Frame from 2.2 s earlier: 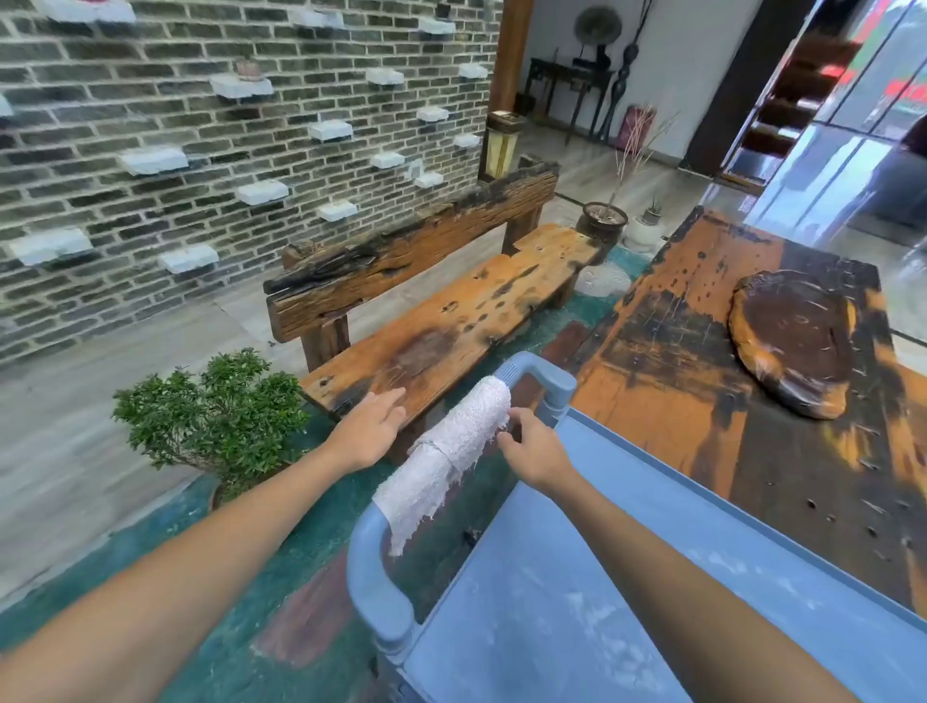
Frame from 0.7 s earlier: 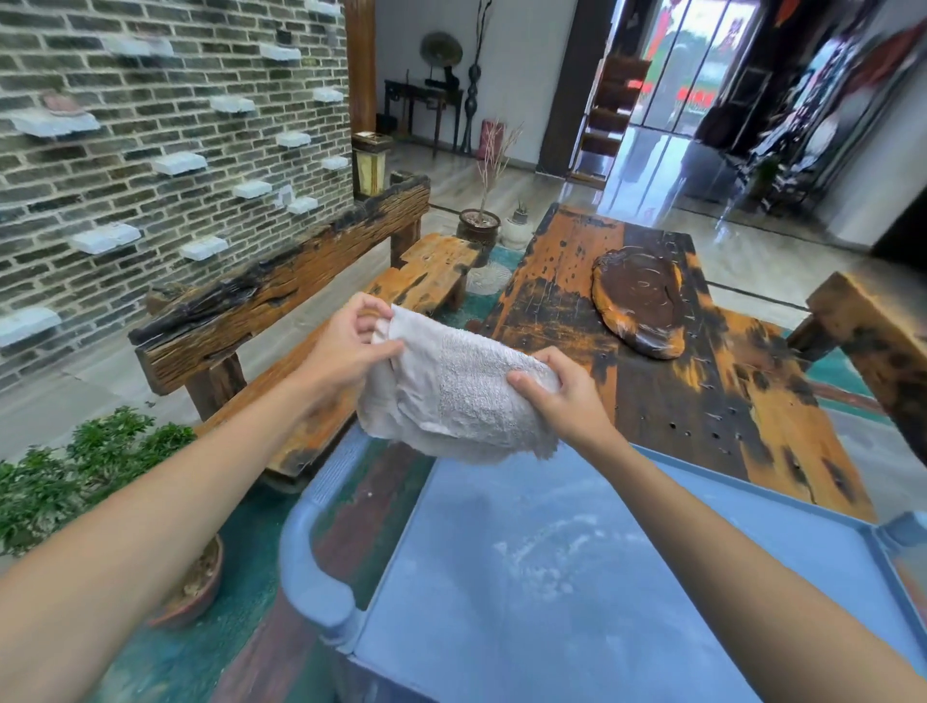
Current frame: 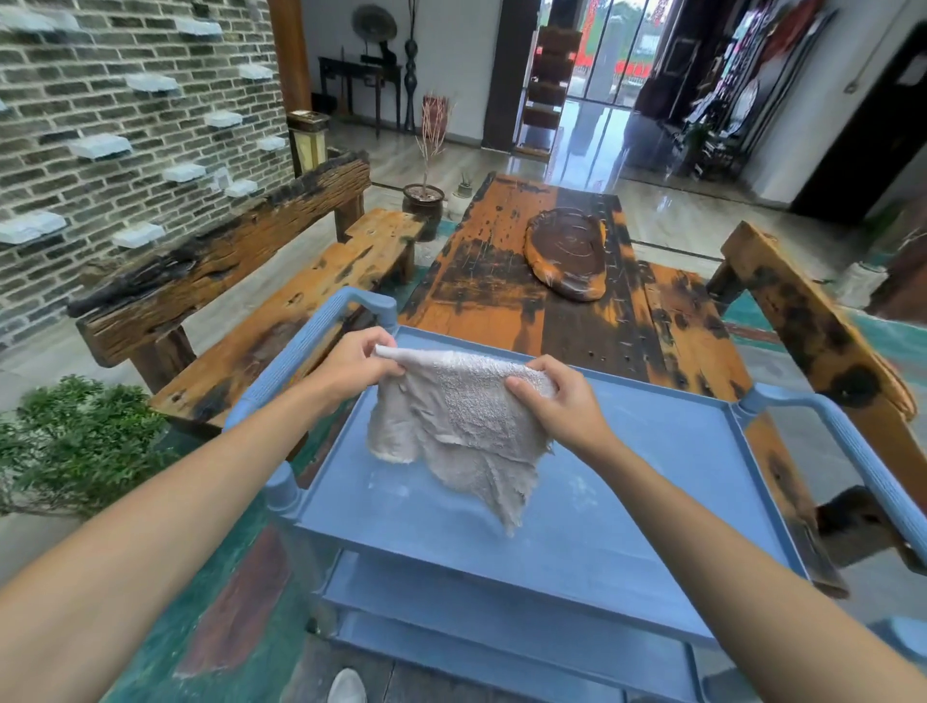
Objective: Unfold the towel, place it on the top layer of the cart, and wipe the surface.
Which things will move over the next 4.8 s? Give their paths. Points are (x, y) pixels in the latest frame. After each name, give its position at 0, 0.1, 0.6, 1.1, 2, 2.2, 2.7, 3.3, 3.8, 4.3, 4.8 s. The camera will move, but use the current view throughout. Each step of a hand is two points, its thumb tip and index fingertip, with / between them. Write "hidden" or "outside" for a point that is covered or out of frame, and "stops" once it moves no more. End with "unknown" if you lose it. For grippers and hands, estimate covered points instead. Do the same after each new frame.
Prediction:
light gray frayed towel: (461, 420) (462, 421) (409, 486) (398, 489) (411, 455) (412, 431) (435, 365) (438, 367) (505, 390) (595, 419) (618, 426)
left hand: (399, 374)/(395, 363) (395, 381)/(392, 371) (342, 445)/(346, 435) (345, 422)/(347, 419) (365, 376)/(378, 375) (366, 380)/(375, 377) (380, 373)/(375, 369) (439, 410)/(418, 395) (451, 386)/(430, 363) (456, 383)/(440, 370) (576, 409)/(572, 386)
right hand: (509, 377)/(518, 384) (509, 390)/(517, 395) (468, 456)/(470, 456) (457, 471)/(431, 445) (371, 456)/(355, 440) (380, 434)/(363, 421) (404, 347)/(407, 337) (411, 350)/(415, 336) (483, 364)/(490, 352) (581, 385)/(592, 375) (625, 400)/(628, 386)

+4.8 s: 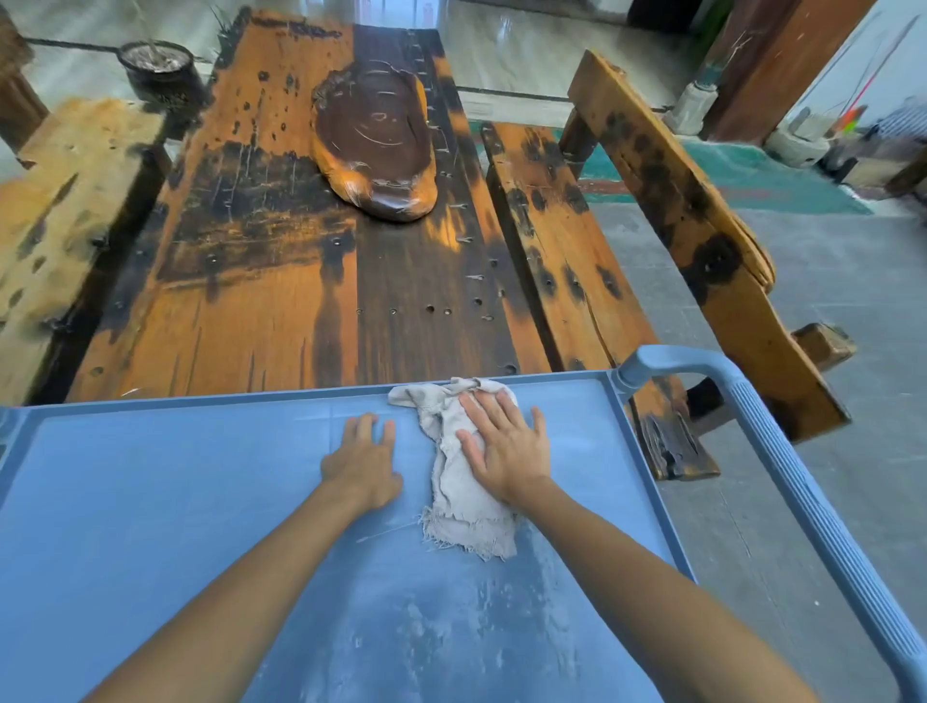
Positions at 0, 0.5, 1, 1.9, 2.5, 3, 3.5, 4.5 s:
light gray frayed towel: (466, 464) (553, 447) (561, 461) (598, 512) (560, 521) (439, 522) (226, 527) (110, 681)
left hand: (396, 470)/(389, 421) (389, 477)/(387, 422) (391, 476)/(391, 422) (251, 498)/(252, 453) (22, 592)/outside outside outside outside/(17, 592)
right hand: (467, 430)/(470, 395) (561, 410)/(590, 385) (581, 445)/(583, 438) (583, 495)/(583, 463) (537, 501)/(561, 469) (413, 501)/(446, 467) (183, 518)/(204, 464) outside

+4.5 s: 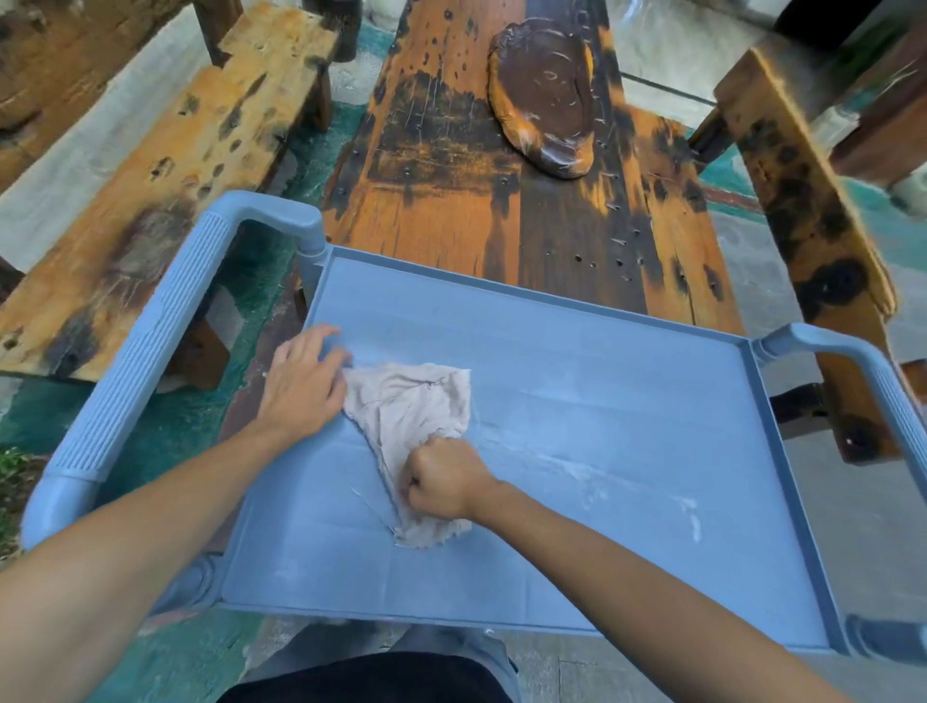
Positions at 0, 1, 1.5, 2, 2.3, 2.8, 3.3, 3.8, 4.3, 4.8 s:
light gray frayed towel: (413, 432) (588, 416) (705, 442) (727, 496) (729, 523) (704, 539) (557, 494) (403, 463) (424, 495) (483, 526)
left hand: (340, 376)/(341, 364) (509, 406)/(488, 371) (545, 405)/(488, 363) (548, 409)/(491, 358) (530, 423)/(499, 371) (445, 438)/(456, 395) (334, 381)/(295, 343) (335, 371)/(297, 344) (404, 405)/(406, 403) (509, 439)/(510, 438)
right hand: (421, 482)/(417, 491) (584, 433)/(586, 396) (704, 434)/(722, 411) (753, 492)/(771, 529) (756, 504)/(779, 530) (671, 502)/(684, 478) (499, 466)/(532, 430) (290, 508)/(308, 474) (354, 514)/(381, 468) (463, 557)/(462, 504)

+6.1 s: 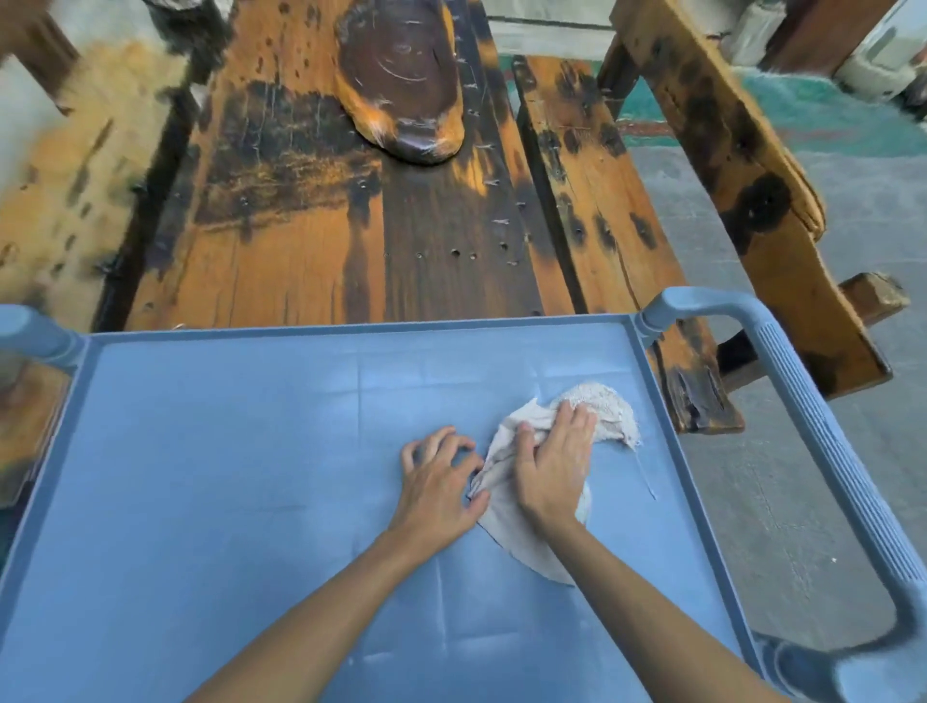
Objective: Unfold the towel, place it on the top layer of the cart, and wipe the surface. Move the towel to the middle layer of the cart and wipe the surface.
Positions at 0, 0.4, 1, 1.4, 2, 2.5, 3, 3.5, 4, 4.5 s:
light gray frayed towel: (543, 467) (366, 414) (144, 499) (126, 644) outside outside outside (227, 671) (241, 678) (279, 701)
left hand: (483, 498)/(476, 478) (316, 471)/(304, 466) (162, 592)/(139, 611) outside outside outside outside (160, 685)/(158, 689) (110, 688)/(128, 664) (208, 647)/(219, 658)
right hand: (530, 427)/(569, 405) (317, 397)/(357, 347) (132, 526)/(72, 510) (146, 671)/(75, 692) outside outside outside (223, 618)/(208, 610) (290, 663)/(292, 641) (284, 676)/(273, 669)

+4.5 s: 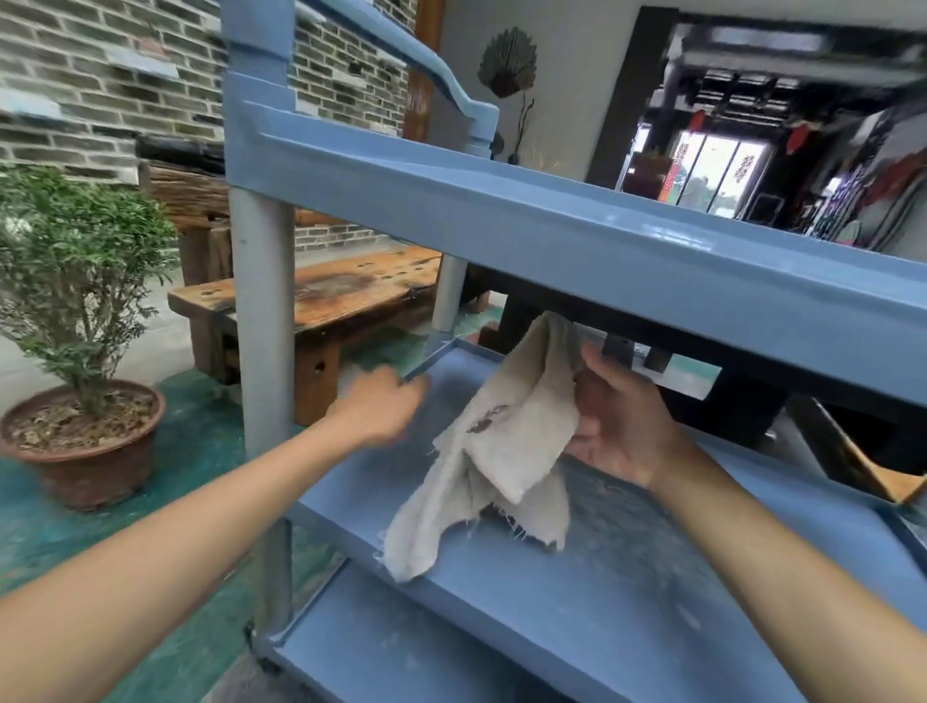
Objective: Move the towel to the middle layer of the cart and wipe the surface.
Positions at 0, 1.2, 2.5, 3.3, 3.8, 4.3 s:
light gray frayed towel: (500, 442) (472, 458) (470, 422) (541, 409) (665, 462) (769, 512)
left hand: (429, 376)/(409, 421) (372, 410)/(392, 385) (400, 369)/(405, 383) (430, 427)/(398, 416) (522, 447)/(505, 442) (535, 447)/(510, 441)
right hand: (572, 350)/(545, 360) (601, 532)/(596, 524) (425, 390)/(417, 381) (519, 383)/(521, 371) (642, 432)/(648, 420) (759, 470)/(767, 462)

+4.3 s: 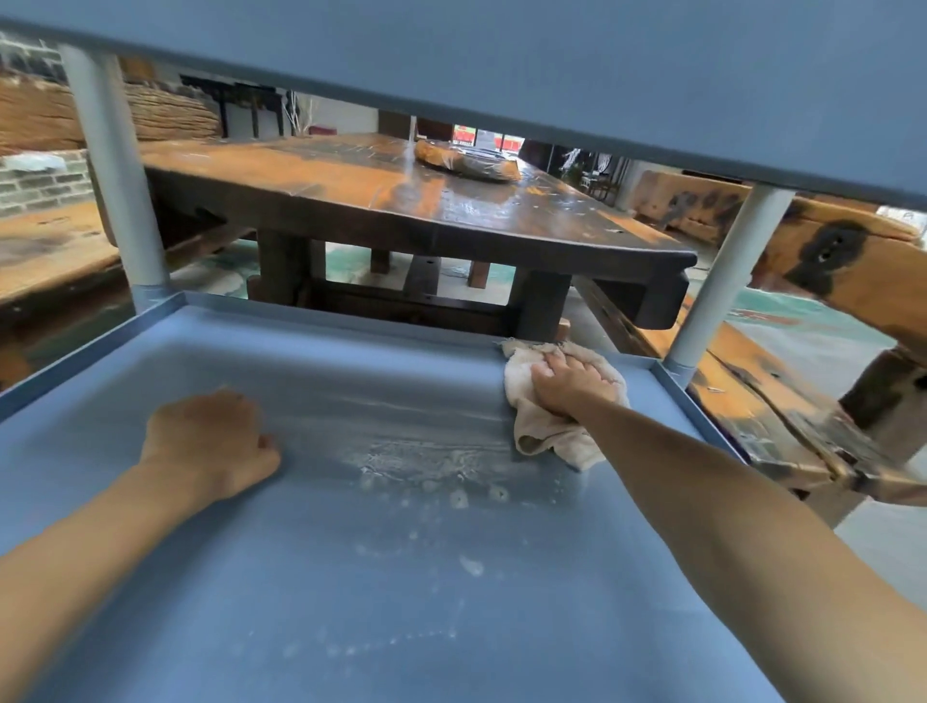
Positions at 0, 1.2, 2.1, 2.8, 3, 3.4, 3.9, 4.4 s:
light gray frayed towel: (562, 401) (640, 441) (584, 449) (261, 382) (201, 394) (95, 468) (194, 521) (360, 466)
left hand: (271, 423)/(237, 424) (248, 442)/(234, 431) (70, 412)/(40, 381) (14, 351)/(34, 354) (30, 355)/(37, 357) (6, 358)/(67, 412) (82, 484)/(122, 447) (174, 447)/(153, 461)
right hand: (546, 363)/(555, 353) (724, 447)/(741, 475) (563, 422)/(581, 403) (155, 354)/(212, 344) (90, 376)/(130, 383) outside/(24, 516) (87, 506)/(114, 456) (306, 449)/(290, 418)

